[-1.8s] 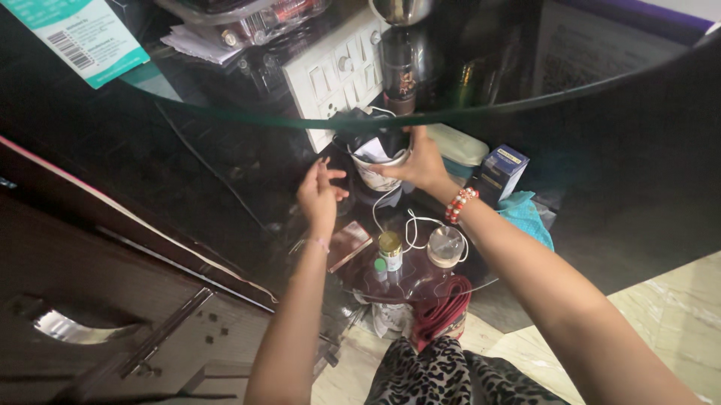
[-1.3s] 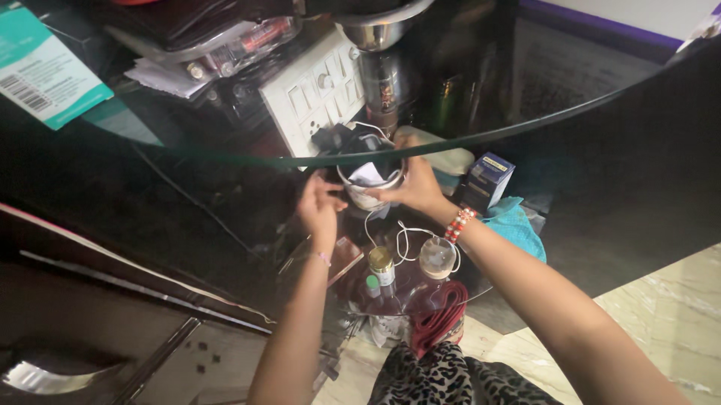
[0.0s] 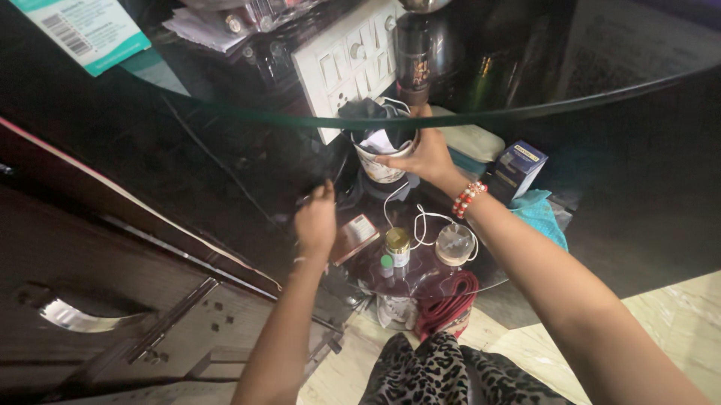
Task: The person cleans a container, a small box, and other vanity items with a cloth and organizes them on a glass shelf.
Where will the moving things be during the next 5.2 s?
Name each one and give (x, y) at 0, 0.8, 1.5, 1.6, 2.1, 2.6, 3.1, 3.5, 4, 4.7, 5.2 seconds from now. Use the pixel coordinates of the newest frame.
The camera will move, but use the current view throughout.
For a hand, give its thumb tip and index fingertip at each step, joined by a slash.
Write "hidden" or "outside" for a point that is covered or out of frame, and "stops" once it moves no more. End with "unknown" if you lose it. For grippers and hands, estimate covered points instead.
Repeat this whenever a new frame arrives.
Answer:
small flat reddish box: (355, 239) (355, 239) (355, 239) (355, 239) (352, 233) (345, 189) (350, 183) (347, 184) (327, 204) stops
white bottle with gold cap: (398, 246) (398, 246) (398, 246) (398, 246) (398, 246) (398, 246) (395, 254) (358, 209) (350, 199) stops
small bottle with green cap: (386, 266) (386, 266) (386, 266) (386, 266) (386, 266) (386, 266) (386, 266) (386, 266) (386, 266) (349, 225) (340, 203)
left hand: (324, 204)/(325, 184) (326, 217)/(326, 202) (322, 217)/(326, 209) (324, 217)/(328, 211) (349, 253)/(334, 221) (340, 206)/(336, 184) (340, 198)/(342, 177) (336, 206)/(341, 185) (384, 284)/(369, 243) (354, 232)/(343, 220) (344, 217)/(340, 214)
right hand: (380, 161)/(405, 111) (369, 220)/(364, 211) (382, 204)/(379, 204) (373, 208)/(361, 206) (390, 212)/(374, 208) (390, 209)/(373, 206) (406, 260)/(379, 238) (364, 209)/(351, 192) (364, 192)/(346, 172) (369, 233)/(369, 204) (400, 208)/(395, 199)

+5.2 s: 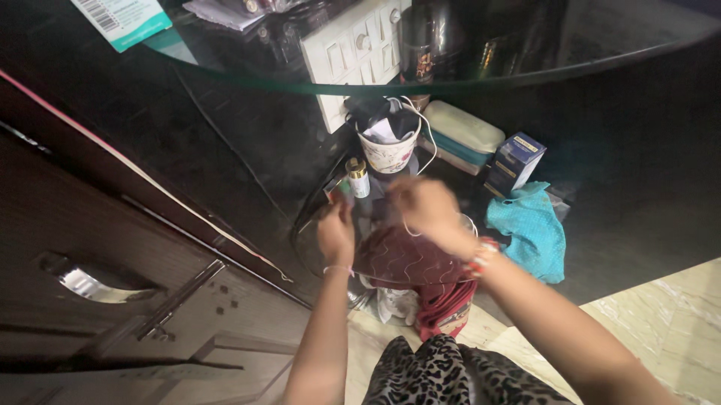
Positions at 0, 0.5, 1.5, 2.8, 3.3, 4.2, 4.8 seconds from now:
small bottle with green cap: (345, 194) (345, 192) hidden (379, 208) (389, 199) hidden hidden
dark blue carton: (515, 164) (505, 167) (338, 207) (351, 207) (343, 189) (338, 193) (337, 193)
left hand: (349, 207)/(345, 204) (343, 207)/(340, 203) (353, 228)/(322, 214) (356, 227)/(330, 210) (354, 209)/(327, 196) (353, 217)/(328, 201) (352, 217)/(325, 201)
right hand: (404, 195)/(399, 186) (504, 175)/(526, 142) (376, 214)/(357, 191) (379, 204)/(380, 191) (390, 195)/(388, 183) (354, 157)/(341, 147) (350, 155)/(352, 155)

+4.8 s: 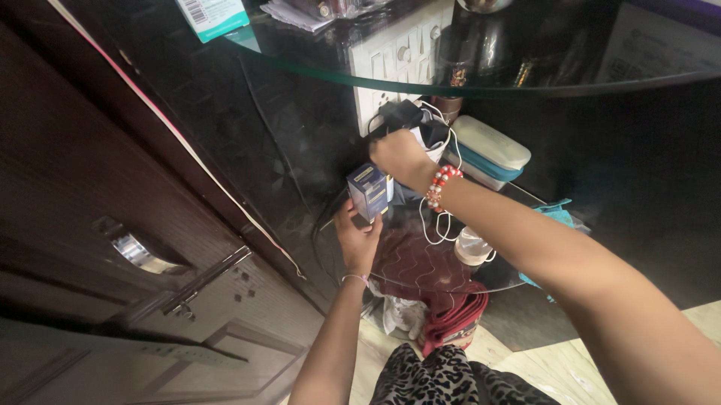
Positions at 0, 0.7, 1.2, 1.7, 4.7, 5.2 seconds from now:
small bottle with green cap: hidden (280, 130) outside outside hidden hidden
left hand: (380, 216)/(355, 198) (377, 210)/(354, 197) (372, 212)/(352, 199) (372, 213)/(351, 199) (259, 50)/(212, 14) (259, 58)/(221, 22)
right hand: (385, 156)/(387, 156) (323, 121)/(315, 103) outside outside unknown

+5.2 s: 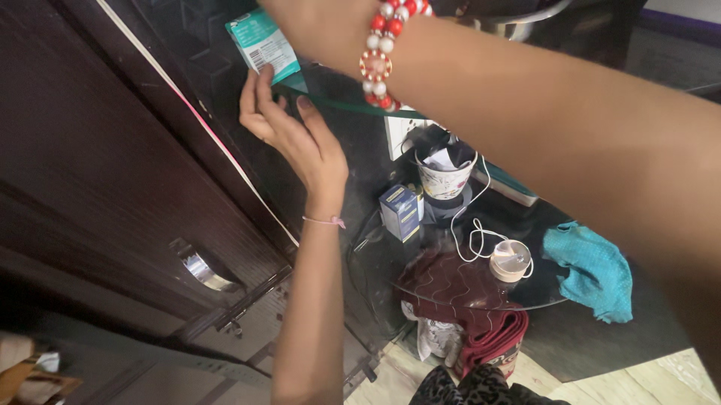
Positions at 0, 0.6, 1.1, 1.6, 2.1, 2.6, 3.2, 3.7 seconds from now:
round container with clear lid: (510, 260) (510, 260) (510, 260) (509, 250) (524, 233) (487, 237) (493, 250) (509, 248)
turquoise cloth: (590, 269) (590, 269) (590, 269) (573, 242) (565, 252) (407, 285) (474, 286) (635, 274)
left hand: (302, 99)/(269, 72) (327, 143)/(280, 127) (457, 278)/(442, 244) (528, 273)/(498, 232) (547, 251)/(518, 220) (514, 248)/(476, 218) (511, 268)/(487, 235) (526, 264)/(506, 237)

